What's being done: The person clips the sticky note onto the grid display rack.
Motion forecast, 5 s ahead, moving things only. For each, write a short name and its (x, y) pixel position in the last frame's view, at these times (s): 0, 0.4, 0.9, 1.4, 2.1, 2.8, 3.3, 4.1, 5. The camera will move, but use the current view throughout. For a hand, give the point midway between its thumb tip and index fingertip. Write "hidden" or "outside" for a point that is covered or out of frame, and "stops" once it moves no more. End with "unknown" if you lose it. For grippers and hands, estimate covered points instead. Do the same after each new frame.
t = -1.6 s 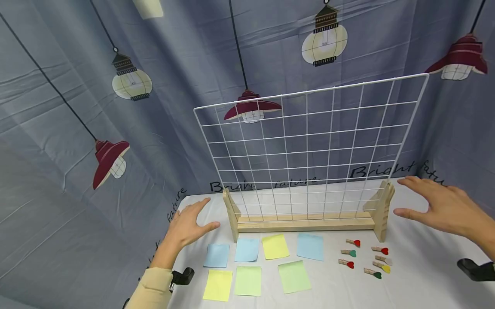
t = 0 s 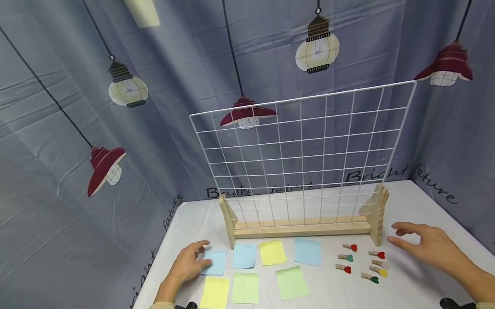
blue sticky note: (214, 263) (214, 263) (213, 263) (212, 259) (220, 249) (229, 242) (238, 239) (245, 235) (247, 234)
wooden clip with red heart: (377, 254) (377, 254) (377, 254) (375, 253) (376, 254) (375, 254) (376, 253) (378, 252) (373, 236)
left hand: (217, 252) (218, 257) (215, 256) (212, 248) (217, 239) (227, 232) (235, 229) (241, 224) (243, 224)
right hand: (397, 232) (392, 240) (388, 245) (385, 247) (382, 249) (383, 251) (383, 253) (387, 253) (383, 238)

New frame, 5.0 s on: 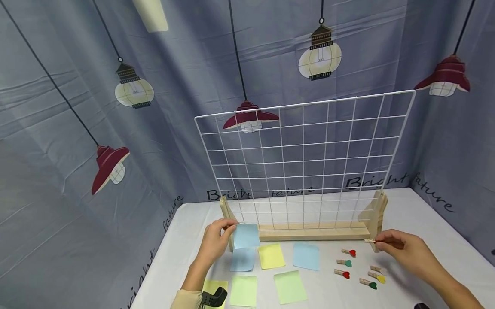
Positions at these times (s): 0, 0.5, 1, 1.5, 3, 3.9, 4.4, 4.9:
blue sticky note: (247, 236) (249, 231) (252, 225) (254, 220) (258, 203) stops
wooden clip with red heart: (371, 241) (362, 230) (340, 218) (313, 211) (267, 190) (263, 189) stops
left hand: (243, 226) (245, 221) (250, 215) (252, 209) (255, 193) stops
right hand: (381, 243) (368, 230) (347, 217) (322, 209) (274, 190) (267, 190) (266, 189) (273, 190)

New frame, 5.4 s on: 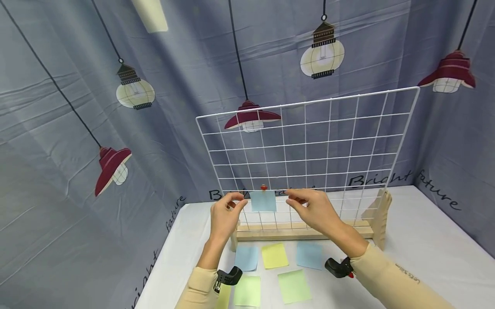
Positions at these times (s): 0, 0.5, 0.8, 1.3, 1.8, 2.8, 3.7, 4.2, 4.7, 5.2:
yellow sticky note: (224, 297) (224, 297) (224, 297) (224, 297) (224, 297) (224, 297) (219, 293) (218, 285) (228, 261) (241, 251)
left hand: (252, 200) (248, 210) (244, 216) (239, 223) (236, 228) (225, 261) (224, 285) (220, 274) (225, 250) (233, 238)
right hand: (294, 197) (328, 208) (347, 213) (374, 213) (387, 220) (400, 230) (399, 235) (396, 237) (394, 240) (393, 243)

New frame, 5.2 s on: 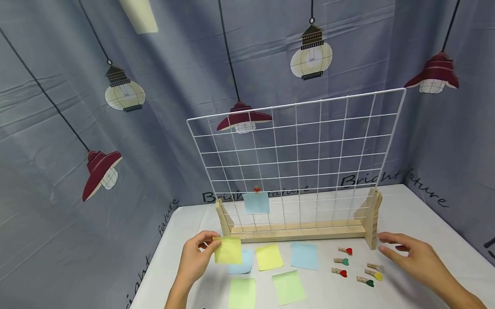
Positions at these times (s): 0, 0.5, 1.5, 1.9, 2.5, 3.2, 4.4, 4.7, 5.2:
yellow sticky note: (228, 251) (234, 249) (242, 246) (244, 245) (246, 243) (248, 243) (269, 228) (276, 222) (285, 215)
wooden clip with pale pink heart: (375, 267) (375, 267) (374, 266) (374, 266) (377, 254) (379, 233) (348, 213) (338, 210) (322, 202)
left hand: (227, 240) (231, 239) (239, 236) (239, 235) (242, 234) (244, 233) (268, 216) (272, 211) (281, 203)
right hand: (384, 241) (383, 249) (385, 264) (386, 268) (389, 256) (390, 235) (358, 213) (348, 209) (333, 201)

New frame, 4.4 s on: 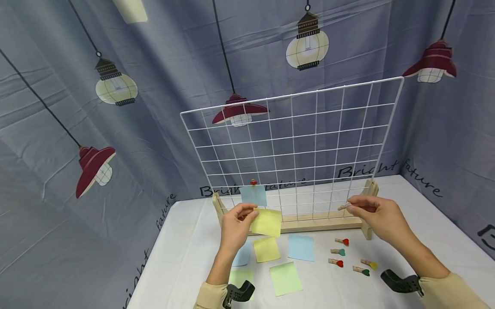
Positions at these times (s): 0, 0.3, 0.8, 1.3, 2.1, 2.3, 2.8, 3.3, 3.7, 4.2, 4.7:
yellow sticky note: (266, 222) (272, 216) (282, 208) (285, 199) (287, 196) stops
wooden clip with pale pink heart: (344, 206) (334, 203) (319, 195) (308, 187) (291, 181) stops
left hand: (265, 209) (269, 205) (278, 197) (279, 191) (281, 188) (280, 188) (281, 188) (279, 188) (278, 190) (268, 204) (249, 215)
right hand: (354, 205) (344, 201) (330, 194) (318, 186) (298, 180) (297, 179) (294, 182) (298, 179) (303, 184) (327, 198) (354, 209)

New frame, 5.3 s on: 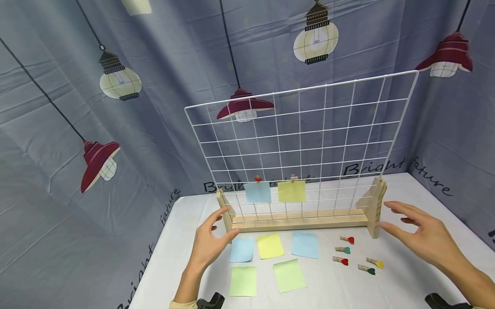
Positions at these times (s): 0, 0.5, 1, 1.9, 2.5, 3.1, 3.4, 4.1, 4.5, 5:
green sticky note: (244, 281) (244, 281) (244, 281) (244, 281) (244, 281) (244, 275) (244, 261) (248, 233) stops
left hand: (239, 218) (238, 230) (242, 253) (245, 272) (244, 275) (244, 264) (243, 252) (245, 225) stops
right hand: (389, 214) (394, 213) (396, 217) (397, 218) (396, 219) (392, 221) (390, 223) (388, 227) (388, 232) (388, 241)

